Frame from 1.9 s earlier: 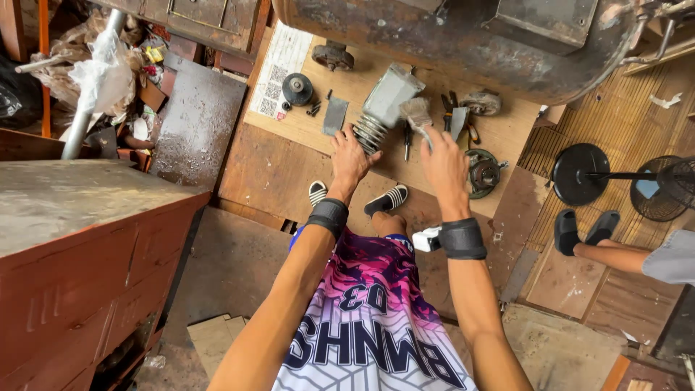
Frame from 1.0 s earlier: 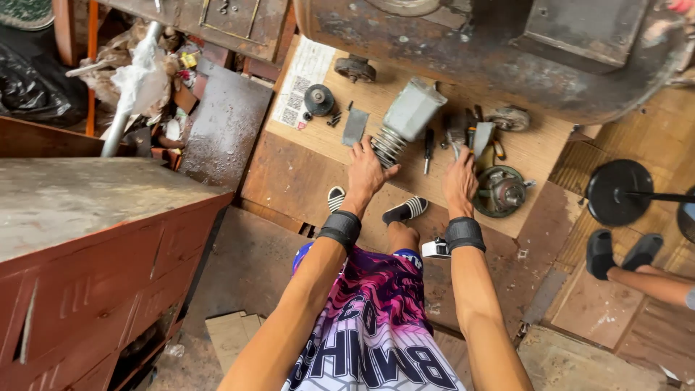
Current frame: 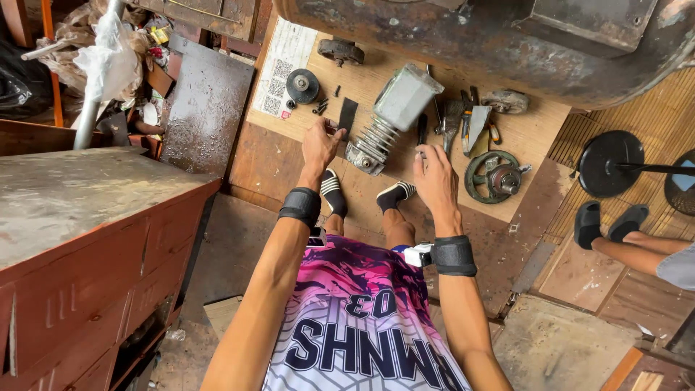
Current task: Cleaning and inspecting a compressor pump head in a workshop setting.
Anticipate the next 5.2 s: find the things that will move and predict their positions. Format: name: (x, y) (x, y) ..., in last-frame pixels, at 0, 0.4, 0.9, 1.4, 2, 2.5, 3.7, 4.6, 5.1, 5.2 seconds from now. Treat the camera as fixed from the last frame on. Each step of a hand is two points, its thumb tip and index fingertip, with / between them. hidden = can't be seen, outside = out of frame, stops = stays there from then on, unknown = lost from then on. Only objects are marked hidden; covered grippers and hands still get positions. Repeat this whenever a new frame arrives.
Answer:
gray rectangular sandpaper piece: (346, 116) (374, 139) (409, 125) (411, 135) (397, 123) (391, 103) (398, 128) (394, 132) (396, 134) (401, 122)
left hand: (344, 130)/(332, 128) (356, 148)/(353, 144) (363, 144)/(352, 123) (372, 147)/(365, 126) (384, 160)/(356, 118) (384, 163)/(356, 119) (385, 161)/(357, 117) (389, 148)/(359, 116) (390, 151)/(361, 117) (388, 155)/(361, 118)
right hand: (418, 156)/(420, 147) (405, 140)/(409, 137) (417, 145)/(422, 141) (412, 147)/(417, 144) (401, 141)/(395, 120) (394, 125)/(388, 103) (400, 145)/(396, 128) (390, 149)/(391, 130) (390, 151)/(393, 132) (393, 138)/(397, 121)

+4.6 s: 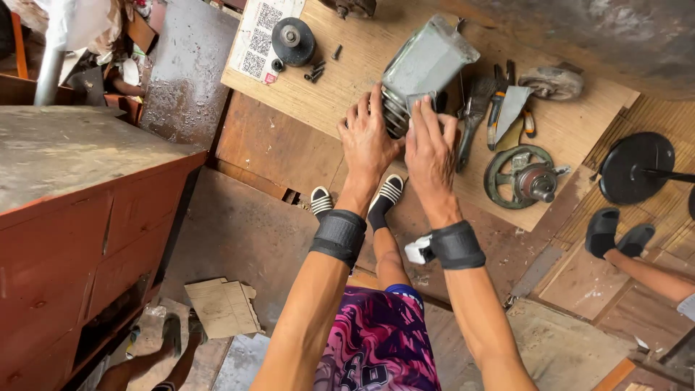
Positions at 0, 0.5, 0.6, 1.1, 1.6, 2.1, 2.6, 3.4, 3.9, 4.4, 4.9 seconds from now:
gray rectangular sandpaper piece: (421, 104) (423, 108) (432, 92) (448, 75) (450, 72) (436, 81) (440, 77) (429, 96) (450, 70) (448, 65) (444, 64)
gray finned compressor pump head: (419, 74) (422, 76) (425, 77) (434, 69) (429, 66) (431, 69) stops
left hand: (411, 128)/(377, 81) (412, 130)/(379, 82) (409, 136)/(380, 84) (382, 130)/(398, 92) (380, 128)/(398, 92) (381, 128)/(400, 92) (380, 131)/(400, 96) (382, 132)/(404, 101) stops
right hand: (413, 128)/(417, 103) (413, 130)/(420, 105) (419, 114)/(426, 91) (430, 101)/(441, 77) (430, 100)/(443, 73) (425, 106)/(433, 83) (431, 100)/(435, 78) (429, 112)/(429, 90) (441, 92)/(446, 71) (444, 86)/(447, 64) (443, 92)/(441, 68)

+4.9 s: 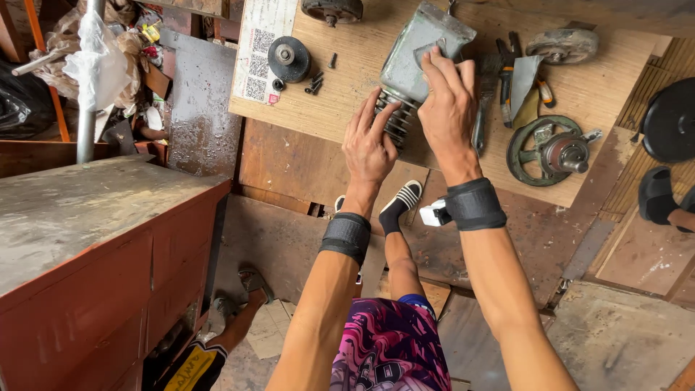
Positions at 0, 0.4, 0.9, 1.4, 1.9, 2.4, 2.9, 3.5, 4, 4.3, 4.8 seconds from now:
gray rectangular sandpaper piece: (428, 54) (420, 82) (419, 96) (415, 90) (433, 81) (432, 57) (426, 75) (423, 94) (417, 101) (437, 63) (425, 86)
left hand: (379, 134)/(395, 103) (378, 136)/(394, 105) (378, 136)/(395, 107) (379, 137)/(398, 108) (380, 138)/(397, 109) (378, 140)/(397, 110) (379, 138)/(396, 109) (381, 140)/(399, 120) stops
right hand: (432, 82)/(425, 59) (428, 104)/(421, 83) (419, 115)/(415, 94) (416, 115)/(414, 91) (435, 101)/(432, 77) (433, 83)/(432, 61) (431, 99)/(425, 76) (421, 117)/(421, 95) (413, 127)/(415, 103) (436, 93)/(436, 64) (424, 114)/(424, 86)

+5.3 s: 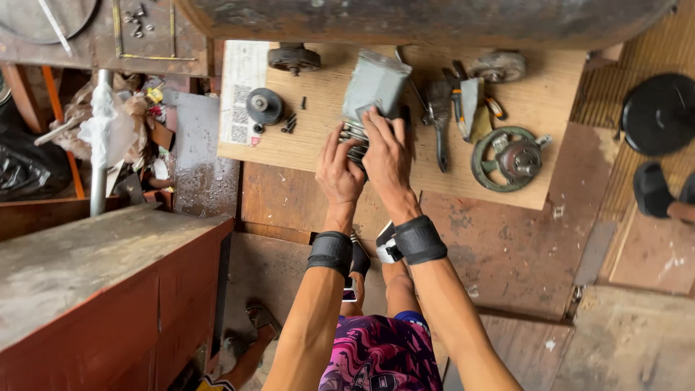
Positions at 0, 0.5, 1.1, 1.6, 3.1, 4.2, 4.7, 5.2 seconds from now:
gray rectangular sandpaper piece: (368, 113) (363, 112) (423, 156) (464, 153) (427, 131) (376, 108) (374, 96) (373, 101)
gray finned compressor pump head: (370, 100) (366, 96) (379, 105) (379, 117) (375, 109) (362, 93) (362, 96) (362, 100)
left hand: (346, 155)/(359, 140) (344, 154)/(353, 138) (351, 155)/(362, 145) (344, 149)/(360, 145) (350, 156)/(357, 149) (346, 156)/(351, 150) stops
right hand: (373, 138)/(367, 115) (366, 131)/(361, 113) (423, 159)/(436, 138) (482, 147)/(496, 128) (435, 139)/(438, 127) (370, 122)/(377, 94) (368, 113)/(375, 83) (370, 118)/(372, 90)

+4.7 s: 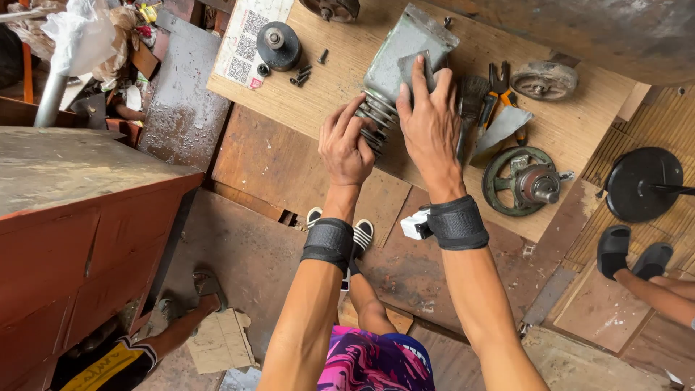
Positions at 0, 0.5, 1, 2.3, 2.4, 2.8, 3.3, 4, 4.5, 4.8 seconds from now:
gray rectangular sandpaper piece: (414, 74) (411, 80) (390, 122) (404, 108) (406, 102) (410, 91) (420, 64) (423, 73) (422, 74) (403, 116)
gray finned compressor pump head: (401, 70) (400, 75) (398, 77) (401, 71) (402, 73) (399, 71) (397, 66) (406, 84) stops
right hand: (401, 91)/(420, 60) (401, 98)/(414, 66) (383, 141)/(392, 111) (391, 125)/(409, 94) (392, 124)/(409, 92) (396, 110)/(415, 79) (405, 84)/(424, 51) (413, 94)/(432, 59) (409, 92)/(430, 61) (388, 133)/(410, 101)

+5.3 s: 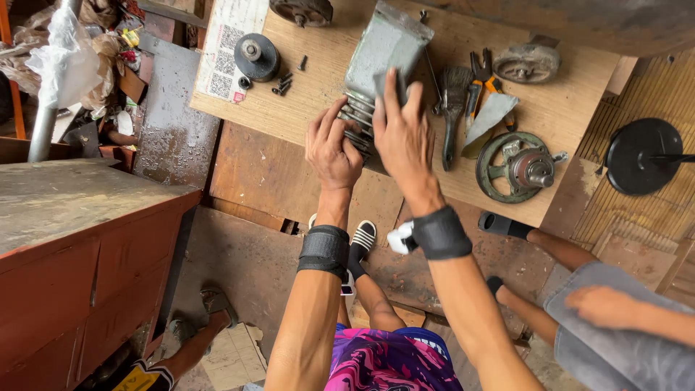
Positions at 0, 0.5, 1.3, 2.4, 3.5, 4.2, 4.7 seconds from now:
gray rectangular sandpaper piece: (389, 85) (404, 57) (385, 97) (390, 98) (374, 84) (366, 64) (363, 74)
gray finned compressor pump head: (380, 66) (380, 62) (380, 63) (383, 67) (380, 60) (377, 52) (380, 50)
left hand: (343, 132)/(353, 126) (344, 132)/(354, 127) (347, 134)/(353, 130) (347, 132)/(354, 127) (347, 128)/(353, 122) (347, 123)/(352, 116) (347, 121)/(351, 107)
right hand: (379, 99)/(395, 65) (392, 74)/(408, 40) (375, 113)/(389, 83) (381, 114)/(393, 81) (367, 101)/(374, 68) (357, 84)/(367, 54) (350, 85)/(366, 58)

